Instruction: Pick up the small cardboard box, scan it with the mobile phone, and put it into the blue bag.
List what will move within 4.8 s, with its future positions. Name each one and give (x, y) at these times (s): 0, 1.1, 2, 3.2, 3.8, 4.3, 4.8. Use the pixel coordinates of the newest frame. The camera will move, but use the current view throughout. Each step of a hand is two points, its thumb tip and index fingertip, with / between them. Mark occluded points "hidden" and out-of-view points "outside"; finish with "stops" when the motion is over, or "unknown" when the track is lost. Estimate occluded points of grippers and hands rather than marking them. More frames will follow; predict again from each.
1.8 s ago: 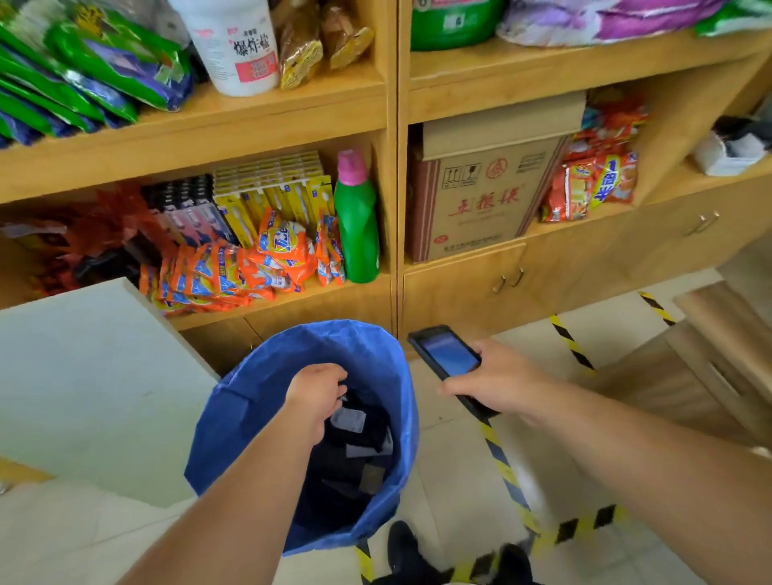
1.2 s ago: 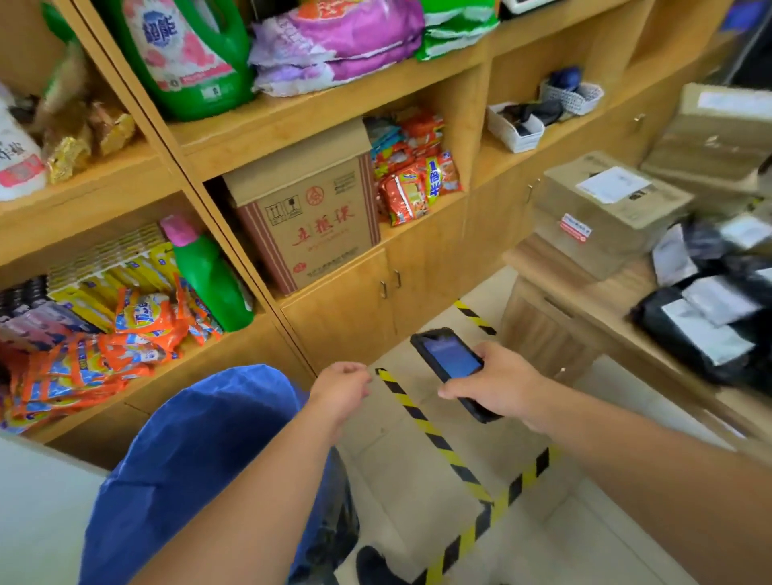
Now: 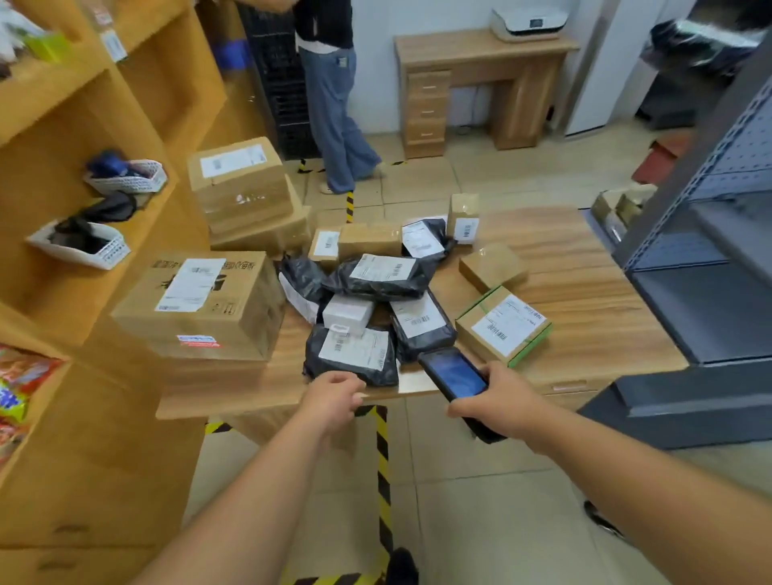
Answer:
black mobile phone scanner: (462, 388) (590, 287) (559, 272) (564, 255) (565, 258) (556, 253) (524, 248)
flat brown cardboard box: (492, 268) (492, 268) (501, 262) (482, 245) (461, 252) (444, 256) (418, 252)
left hand: (356, 384)/(358, 382) (508, 279)/(494, 273) (512, 267)/(490, 241) (497, 236)/(468, 230) (461, 239)/(471, 246) (445, 240)/(450, 253) (421, 230)/(425, 250)
right hand: (443, 415)/(468, 388) (577, 298)/(593, 292) (547, 275)/(562, 280) (551, 262)/(568, 261) (558, 266)/(561, 264) (563, 257)/(548, 271) (527, 254)/(520, 267)

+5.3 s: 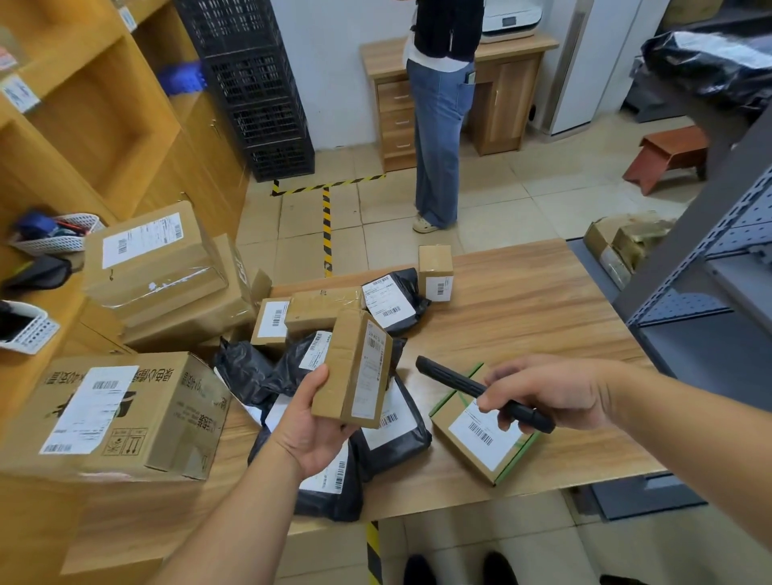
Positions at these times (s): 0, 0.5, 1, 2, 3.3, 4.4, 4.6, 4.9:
black mobile phone scanner: (481, 392) (441, 399) (396, 485) hidden hidden hidden hidden hidden
flat brown cardboard box: (353, 368) (317, 391) (262, 549) hidden hidden hidden hidden hidden
left hand: (339, 366)/(362, 359) (295, 398)/(317, 387) (236, 581)/(259, 544) unknown
right hand: (479, 414)/(477, 410) (430, 421)/(435, 410) (387, 527)/(391, 499) unknown

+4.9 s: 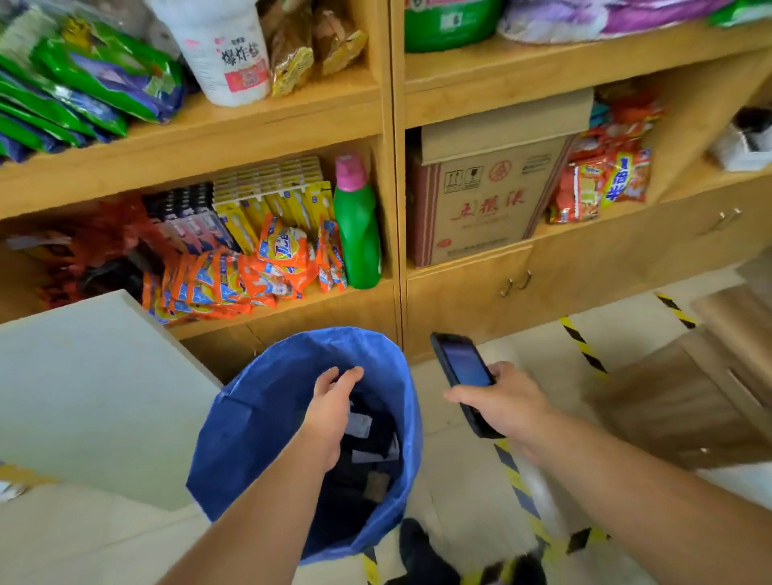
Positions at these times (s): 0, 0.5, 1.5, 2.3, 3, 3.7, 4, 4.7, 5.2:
black mobile phone scanner: (468, 380) (672, 456) outside outside outside outside outside outside outside
left hand: (360, 369)/(341, 366) (549, 393)/(506, 373) outside outside outside outside outside outside outside
right hand: (444, 392)/(471, 383) (641, 463)/(663, 462) outside outside outside outside outside outside outside

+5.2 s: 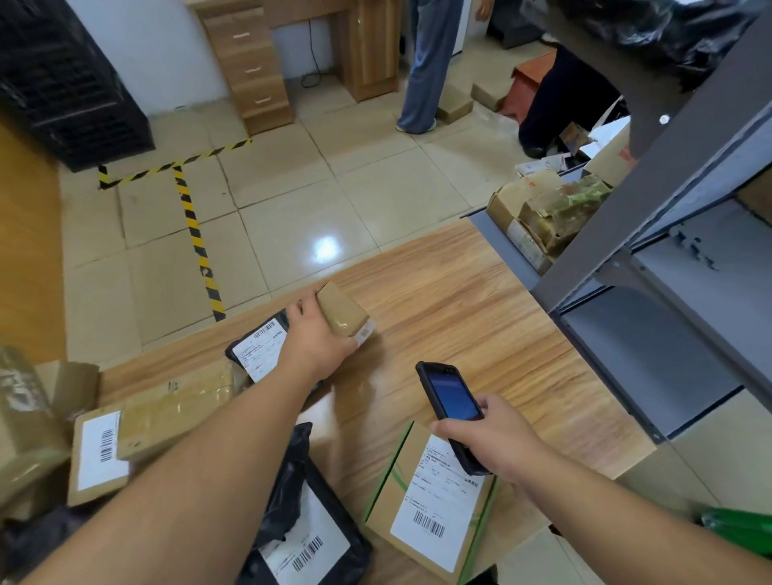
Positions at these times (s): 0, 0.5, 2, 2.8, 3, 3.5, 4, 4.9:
black mobile phone scanner: (455, 411) (478, 455) outside outside outside hidden hidden hidden
small taped cardboard box: (341, 316) (339, 367) (305, 529) outside outside hidden hidden hidden
left hand: (359, 339)/(315, 289) (364, 401)/(290, 354) (333, 582)/(222, 555) outside outside unknown
right hand: (432, 430)/(460, 412) (463, 492)/(479, 452) outside/(509, 584) outside outside unknown

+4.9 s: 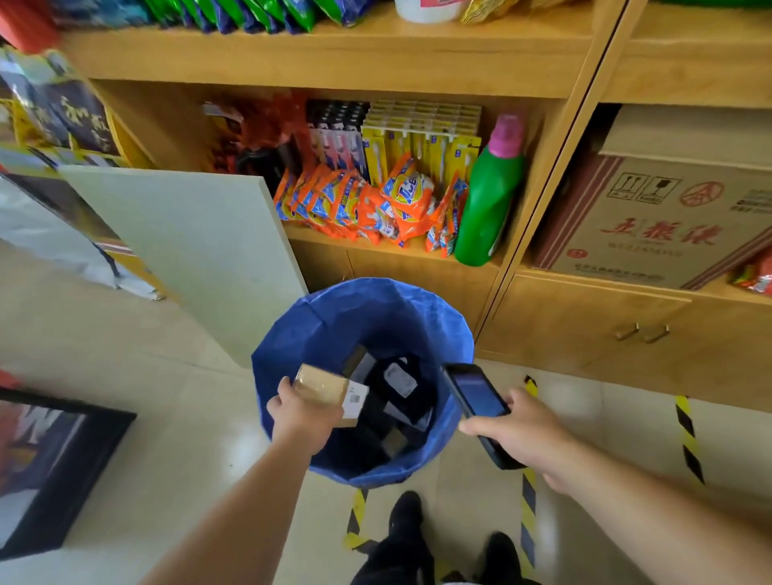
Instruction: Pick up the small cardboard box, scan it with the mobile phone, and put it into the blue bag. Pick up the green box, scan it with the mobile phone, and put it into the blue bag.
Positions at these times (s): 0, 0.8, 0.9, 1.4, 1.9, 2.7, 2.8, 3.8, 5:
black mobile phone scanner: (484, 409) (473, 395) (490, 402) (650, 546) outside hidden hidden hidden hidden
small taped cardboard box: (329, 396) (345, 412) (345, 412) hidden hidden hidden hidden hidden hidden
left hand: (341, 405)/(287, 380) (356, 370)/(332, 327) (373, 371)/(353, 325) (530, 463)/(521, 391) outside outside outside unknown
right hand: (455, 426)/(489, 409) (440, 405)/(476, 398) (457, 408)/(494, 405) (600, 533)/(634, 541) outside unknown

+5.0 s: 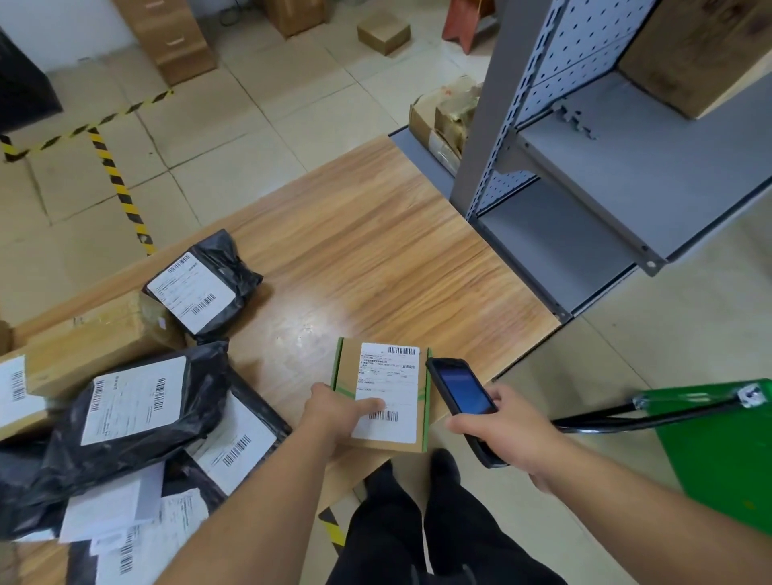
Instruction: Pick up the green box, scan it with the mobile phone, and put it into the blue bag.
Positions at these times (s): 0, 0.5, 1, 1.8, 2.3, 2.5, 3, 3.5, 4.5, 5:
black mobile phone scanner: (467, 405) (473, 402) (441, 397) (414, 408) (400, 404) (398, 407) (426, 450) outside hidden hidden
green-edged cardboard box: (381, 394) (389, 391) (342, 332) (323, 316) (306, 322) (293, 329) (262, 429) outside hidden hidden
left hand: (386, 404)/(339, 398) (373, 398)/(347, 397) (329, 351)/(306, 338) (311, 338)/(285, 317) (294, 349)/(269, 330) (282, 364)/(258, 349) (265, 479)/(218, 480) outside unknown
right hand: (444, 424)/(467, 403) (448, 425)/(475, 405) (420, 423)/(448, 398) (389, 444)/(421, 406) (382, 443)/(409, 399) (383, 447)/(407, 400) (417, 506)/(428, 439) outside unknown

